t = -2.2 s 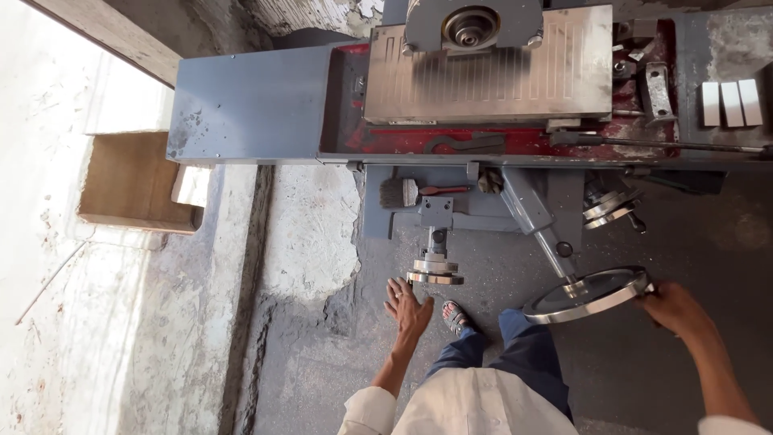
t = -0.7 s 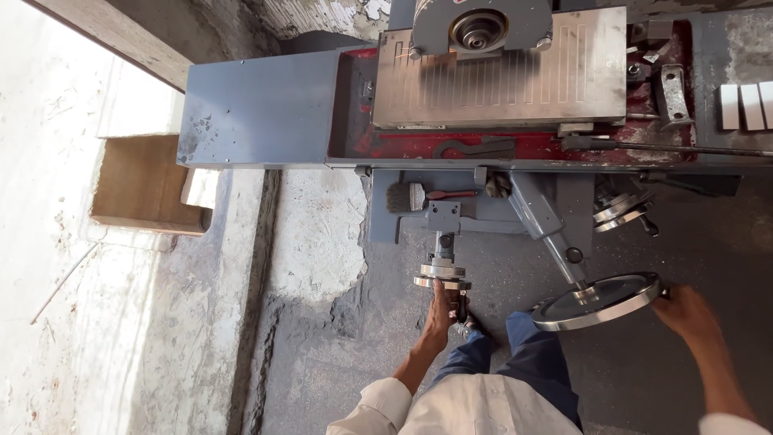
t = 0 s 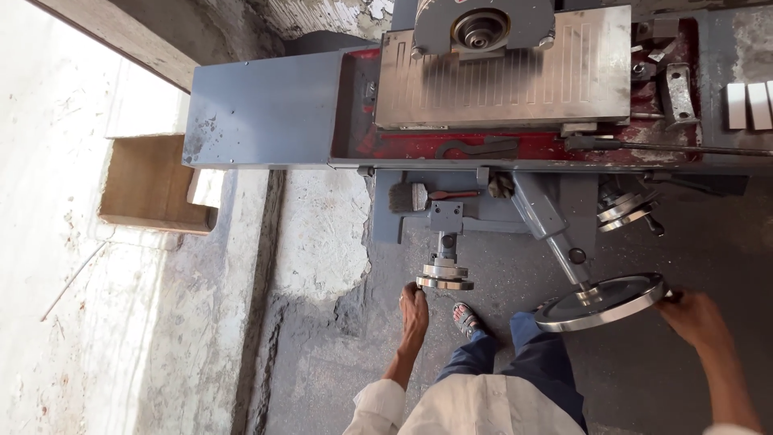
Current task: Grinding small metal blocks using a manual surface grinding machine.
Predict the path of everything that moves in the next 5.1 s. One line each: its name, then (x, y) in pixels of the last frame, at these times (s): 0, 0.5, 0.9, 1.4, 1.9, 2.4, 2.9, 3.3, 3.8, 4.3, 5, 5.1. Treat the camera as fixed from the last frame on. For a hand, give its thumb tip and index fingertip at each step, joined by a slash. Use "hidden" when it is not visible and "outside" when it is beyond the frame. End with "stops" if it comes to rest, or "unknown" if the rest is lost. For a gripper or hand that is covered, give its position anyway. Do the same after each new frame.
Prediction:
large handwheel: (601, 302) (596, 298) (597, 298) (602, 301) (607, 305) (596, 299) (591, 299) (544, 291) stops
small chrome handwheel: (444, 282) (442, 276) (443, 279) (446, 283) (447, 284) (443, 281) (441, 281) (423, 289) (389, 304) stops
long lever with black grip: (676, 147) (676, 147) (676, 147) (676, 147) (676, 147) (676, 147) (676, 147) (676, 147) (750, 173) (604, 184) (487, 193) (489, 189)
left hand: (425, 294)/(416, 287) (482, 279)/(444, 280) (451, 274)/(470, 290) (422, 287)/(424, 293) (441, 277)/(455, 302) (408, 274)/(424, 297) (406, 276)/(421, 298) (400, 282)/(399, 288) (712, 198)/(702, 178) (574, 184)/(559, 173) (478, 151)/(473, 140) (488, 116)/(468, 100)
right hand: (642, 306)/(648, 308) (535, 334)/(547, 350) (579, 306)/(586, 302) (644, 300)/(652, 302) (531, 340)/(538, 353) (546, 329)/(553, 337) (565, 324)/(575, 319) (642, 289)/(632, 289) outside (459, 157)/(504, 161) (410, 230)/(404, 215) (464, 241)/(456, 224)

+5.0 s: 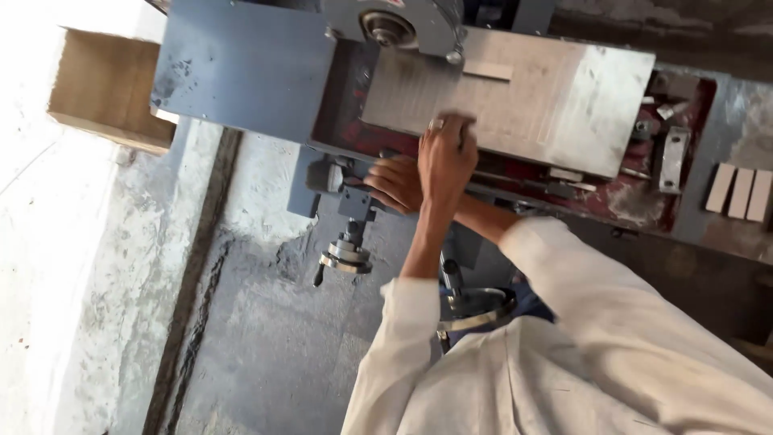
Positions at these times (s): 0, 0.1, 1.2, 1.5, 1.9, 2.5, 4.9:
small metal block: (487, 70) (487, 70) (660, 179) hidden hidden hidden (694, 200)
paintbrush with red handle: (336, 178) (336, 178) (336, 178) (336, 178) (336, 178) (336, 178) (306, 127)
left hand: (468, 136)/(466, 122) (490, 97)/(473, 71) (645, 218)/(673, 136) (735, 231)/outside (732, 237)/(765, 160) (713, 241)/(762, 168) (313, 136)/(305, 139)
right hand: (376, 202)/(374, 184) (429, 225)/(426, 207) (681, 216)/(689, 205) outside outside outside (552, 243)/(552, 223)

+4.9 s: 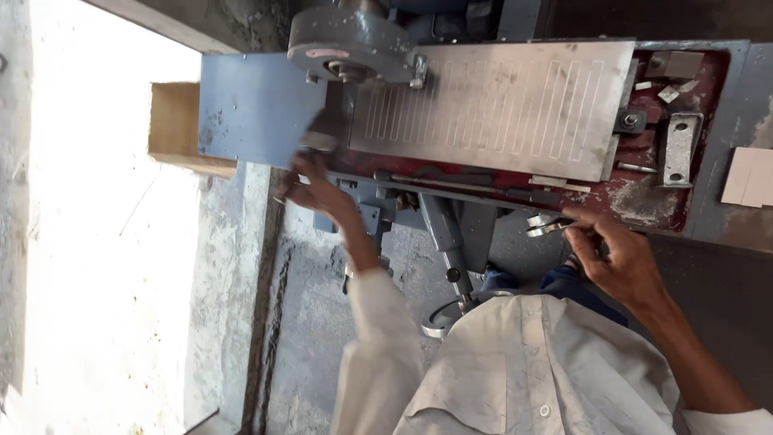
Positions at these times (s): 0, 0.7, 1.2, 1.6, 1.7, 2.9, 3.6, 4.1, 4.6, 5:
small metal block: (736, 175) (736, 175) (736, 175) (750, 165) (744, 164) (721, 168) outside outside outside outside
paintbrush with red handle: (314, 145) (299, 176) (354, 182) stops
left hand: (321, 151)/(317, 155) (314, 185)/(313, 176) (431, 190)/(431, 184) (729, 199)/outside (723, 194)/outside (742, 162)/(737, 144) outside outside outside outside
right hand: (564, 234)/(565, 212) (558, 248)/(556, 224) (768, 190)/outside outside outside (714, 200)/(741, 184) outside outside outside outside

